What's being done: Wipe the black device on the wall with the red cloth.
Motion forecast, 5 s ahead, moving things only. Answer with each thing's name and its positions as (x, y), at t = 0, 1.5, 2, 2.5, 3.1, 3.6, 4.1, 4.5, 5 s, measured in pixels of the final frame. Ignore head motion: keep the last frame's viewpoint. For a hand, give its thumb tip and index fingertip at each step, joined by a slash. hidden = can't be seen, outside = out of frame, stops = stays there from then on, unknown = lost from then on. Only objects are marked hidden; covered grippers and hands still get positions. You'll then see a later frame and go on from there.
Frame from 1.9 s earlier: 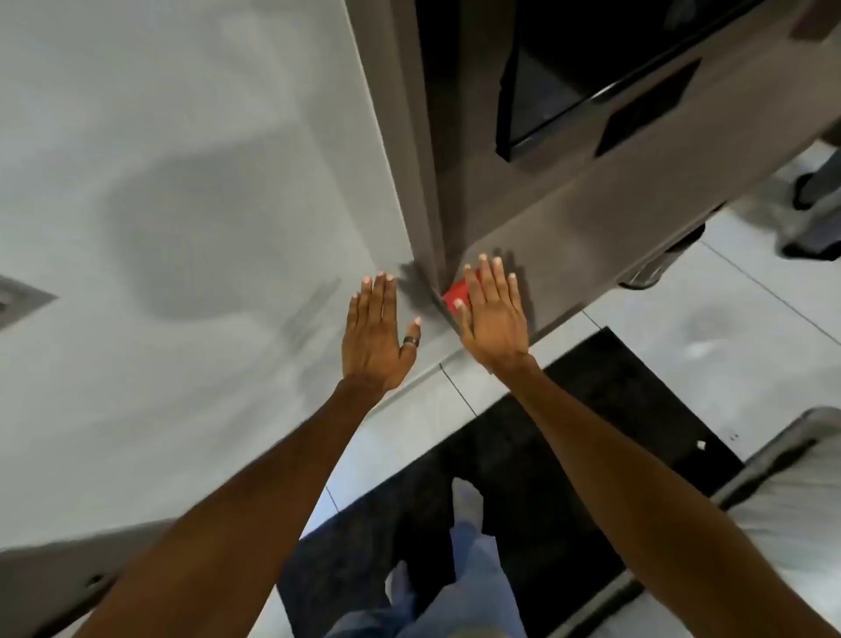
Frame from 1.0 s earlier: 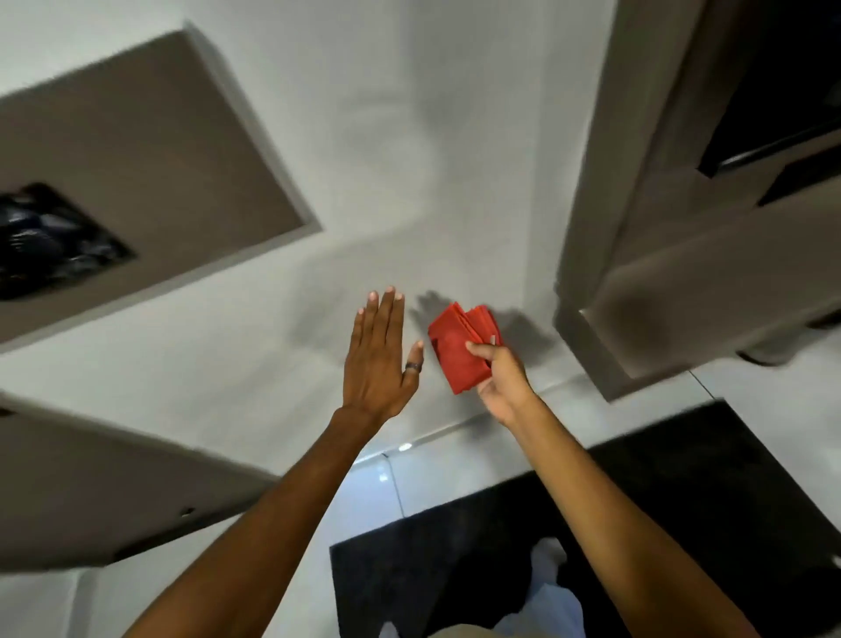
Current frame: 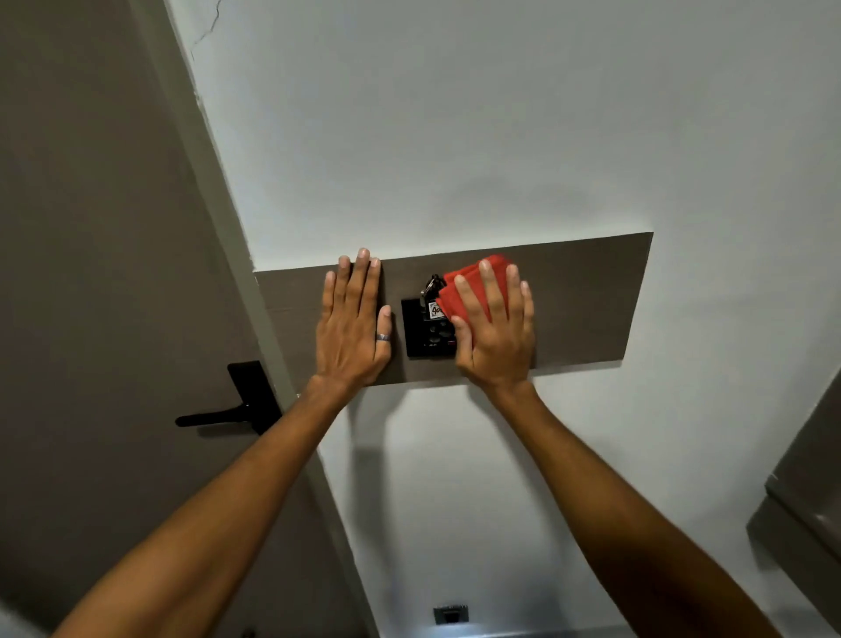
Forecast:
red cloth: (476, 288) (484, 297) (502, 341) (479, 279) (481, 293) (477, 293) (489, 289) (488, 304) (493, 312)
right hand: (461, 306)/(466, 270) (470, 318)/(469, 289) (489, 356)/(486, 332) (459, 288)/(466, 256) (463, 303)/(469, 273) (460, 301)/(467, 270) (459, 303)/(473, 283) (463, 326)/(473, 297) (469, 337)/(468, 308)

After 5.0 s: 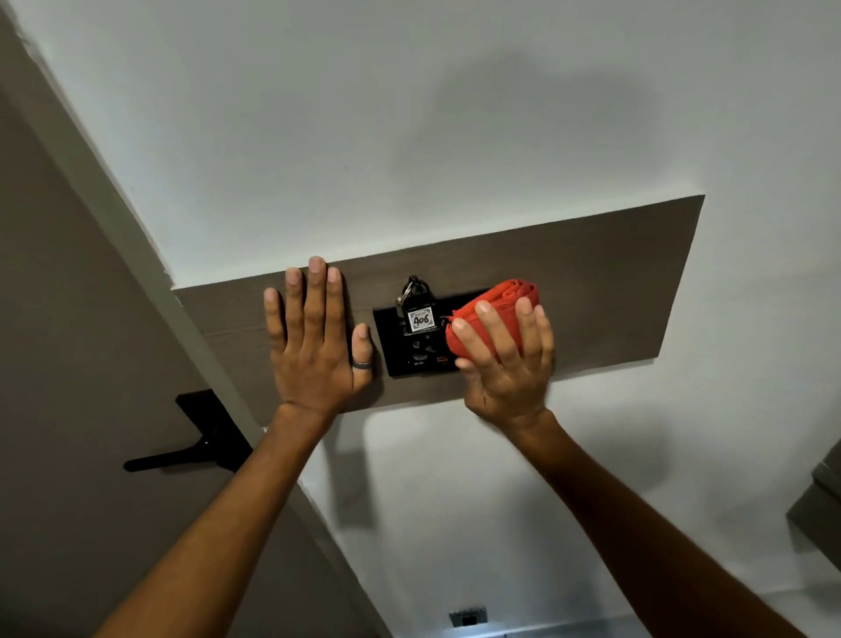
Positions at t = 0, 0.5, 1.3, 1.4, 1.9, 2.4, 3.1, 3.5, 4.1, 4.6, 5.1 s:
red cloth: (493, 314) (480, 296) (506, 342) (501, 336) (432, 328) (432, 328) (458, 316) (477, 330) (482, 307) (501, 294) (502, 315)
right hand: (463, 349)/(460, 311) (450, 327)/(445, 287) (489, 345)/(485, 321) (488, 346)/(492, 321) (396, 341)/(407, 301) (399, 347)/(403, 307) (426, 345)/(426, 304) (445, 353)/(453, 311) (452, 331)/(449, 289) (469, 316)/(474, 272) (492, 333)/(478, 304)

